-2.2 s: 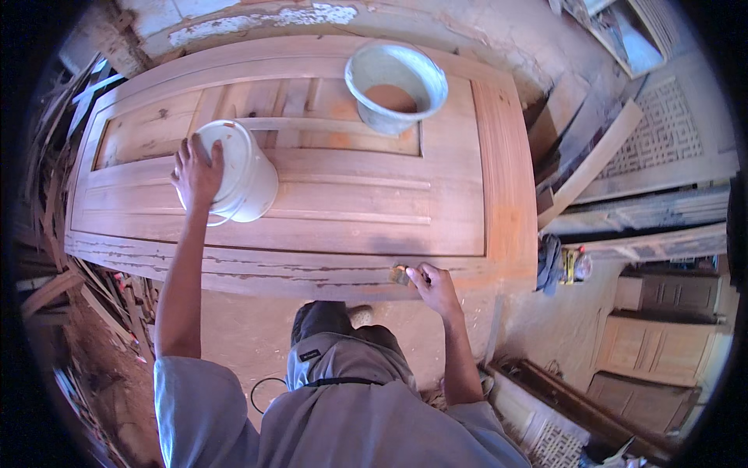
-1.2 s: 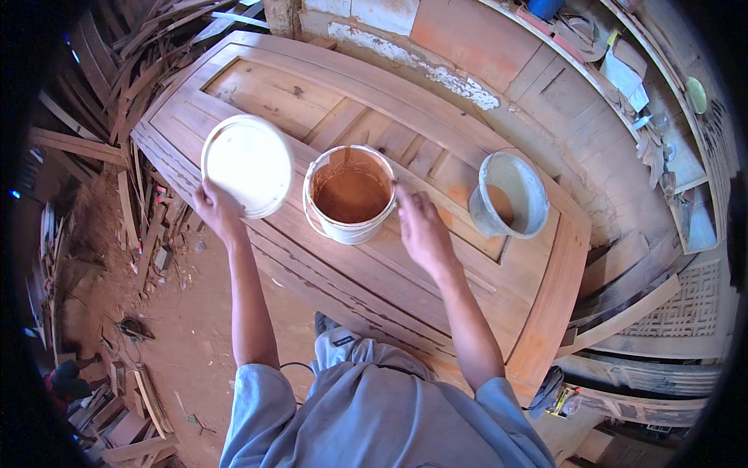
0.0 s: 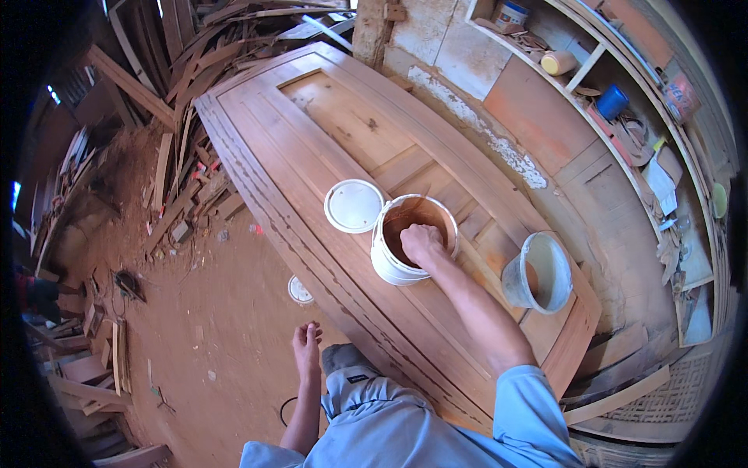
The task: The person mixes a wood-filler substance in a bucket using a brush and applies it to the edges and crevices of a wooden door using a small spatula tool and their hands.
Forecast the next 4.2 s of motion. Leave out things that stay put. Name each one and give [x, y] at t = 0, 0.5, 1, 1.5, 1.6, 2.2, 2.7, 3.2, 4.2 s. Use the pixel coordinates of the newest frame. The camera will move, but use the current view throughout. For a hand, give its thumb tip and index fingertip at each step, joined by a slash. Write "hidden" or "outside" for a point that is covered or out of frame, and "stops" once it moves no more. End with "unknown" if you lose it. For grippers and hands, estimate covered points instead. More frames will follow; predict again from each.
putty knife with wooden handle: [443, 255] [439, 246] [427, 239] [421, 251] [437, 249] [438, 244] [433, 232] [419, 237] [437, 237]
left hand: [310, 325]/[315, 325] [330, 258]/[336, 258] [368, 214]/[365, 210] [376, 218]/[372, 212] stops
right hand: [410, 241]/[412, 247] [438, 246]/[436, 252] [435, 245]/[430, 243] [426, 253]/[425, 260] [432, 244]/[429, 252] [450, 249]/[443, 248] [445, 249]/[450, 242] [428, 247]/[428, 241] [452, 237]/[450, 252]

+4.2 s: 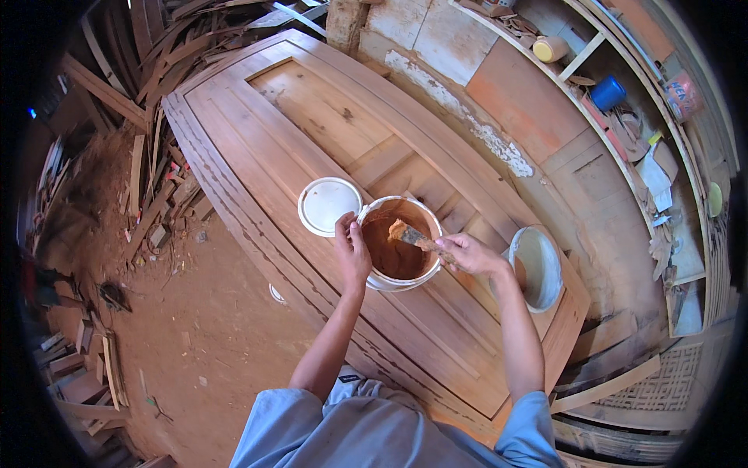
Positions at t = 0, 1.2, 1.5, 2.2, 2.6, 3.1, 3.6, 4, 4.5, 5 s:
white bucket of brown filler: [399, 243] [397, 244] [396, 245] [379, 236] [379, 234] stops
putty knife with wooden handle: [421, 241] [410, 241] [422, 260] [446, 450] [416, 423] [415, 411] [411, 402] [405, 396] [389, 393] [385, 385]
left hand: [353, 223]/[353, 214] [353, 223]/[354, 217] [349, 221]/[351, 215] [369, 177]/[365, 163] [369, 172]/[364, 168] [374, 173]/[364, 169] stops
right hand: [436, 242]/[435, 257] [414, 244]/[407, 247] [432, 257]/[416, 253] [457, 452]/[456, 438] [406, 431]/[420, 421] [405, 416]/[420, 405] [399, 408]/[415, 396] [392, 400]/[409, 391] [374, 398]/[394, 388] [370, 387]/[389, 380]

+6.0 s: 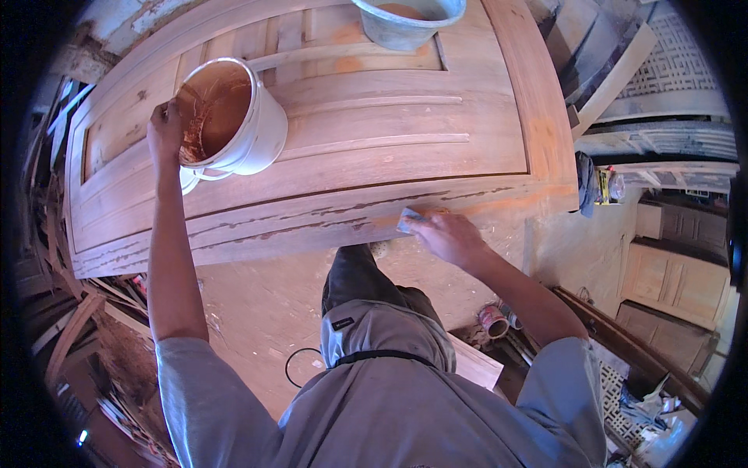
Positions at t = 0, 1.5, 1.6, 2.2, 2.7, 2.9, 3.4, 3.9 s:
putty knife with wooden handle: [413, 221] [363, 241] [362, 233] [348, 244] [343, 236] [338, 250] [380, 226] [342, 243]
left hand: [172, 100]/[171, 105] [175, 100]/[176, 104] [176, 100]/[177, 105] [180, 100]/[184, 101] [184, 97]/[187, 96] [183, 99]/[187, 98] [180, 101]/[186, 100] [179, 103]/[182, 93]
right hand: [420, 234]/[412, 224] [357, 253]/[362, 229] [356, 249]/[362, 225] [340, 256]/[345, 231] [335, 251]/[341, 227] [334, 260]/[334, 237] [389, 242]/[378, 227] [344, 258]/[346, 232]

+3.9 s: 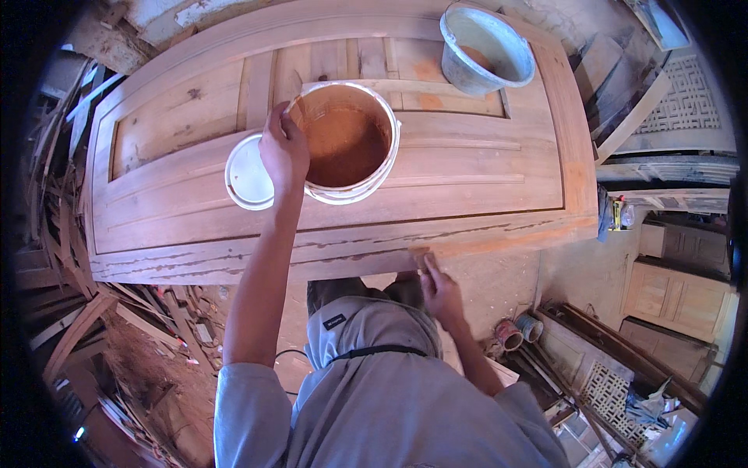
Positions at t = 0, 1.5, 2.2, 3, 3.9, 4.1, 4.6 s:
putty knife with wooden handle: [424, 264] [378, 266] [383, 256] [383, 262] [357, 269] [366, 257] [438, 281]
right hand: [425, 278]/[428, 255] [372, 278]/[378, 258] [386, 266]/[381, 257] [375, 277]/[383, 255] [358, 284]/[359, 262] [368, 271]/[363, 255] [436, 280]/[432, 280]

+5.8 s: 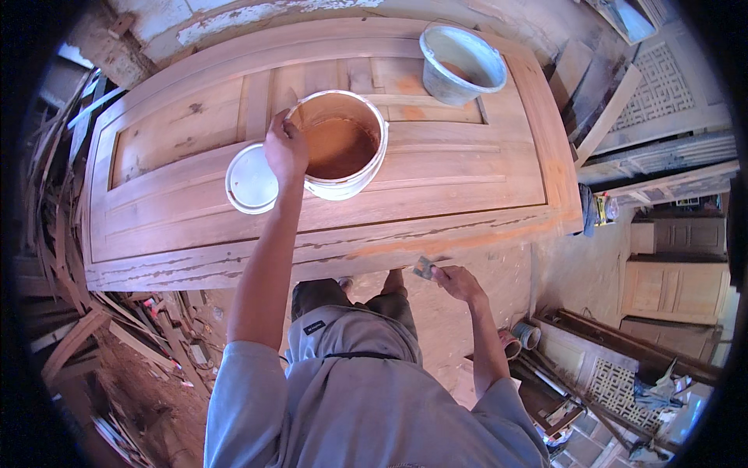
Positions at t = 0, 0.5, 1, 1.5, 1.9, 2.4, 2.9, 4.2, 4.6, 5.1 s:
putty knife with wooden handle: [430, 270] [385, 176] [373, 160] [363, 147] [360, 144] [368, 147] [369, 131] [390, 262] [361, 265] [365, 262]
left hand: [287, 122]/[288, 111] [286, 124]/[289, 116] [289, 124]/[292, 117] [282, 119]/[294, 118] [265, 120]/[293, 115] [267, 121]/[290, 119] [266, 121]/[290, 118] [301, 99]/[302, 103] stops
right hand: [433, 270]/[437, 279] [396, 203]/[386, 185] [344, 152]/[350, 155] [363, 148]/[371, 155] [372, 144]/[380, 152] [389, 155]/[384, 141] [383, 143]/[389, 125] [391, 257]/[390, 236] [360, 279]/[365, 258] [362, 277]/[366, 258]

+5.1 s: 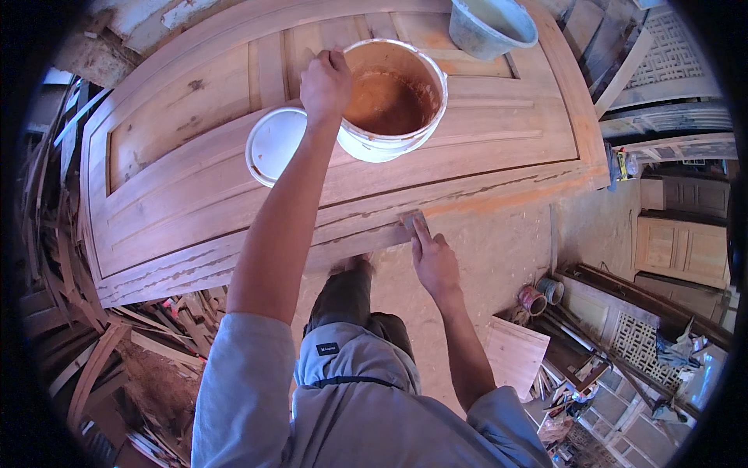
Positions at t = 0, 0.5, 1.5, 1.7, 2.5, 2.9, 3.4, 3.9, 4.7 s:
putty knife with wooden handle: [415, 227] [403, 238] [375, 243] [367, 257] [460, 217] [377, 246] [369, 241] [360, 249] [354, 241]
right hand: [414, 243]/[415, 223] [400, 253]/[402, 230] [370, 261]/[375, 239] [365, 274]/[366, 251] [459, 228]/[452, 211] [377, 263]/[379, 236] [365, 259]/[369, 234] [357, 267]/[360, 243] [364, 255]/[354, 240]

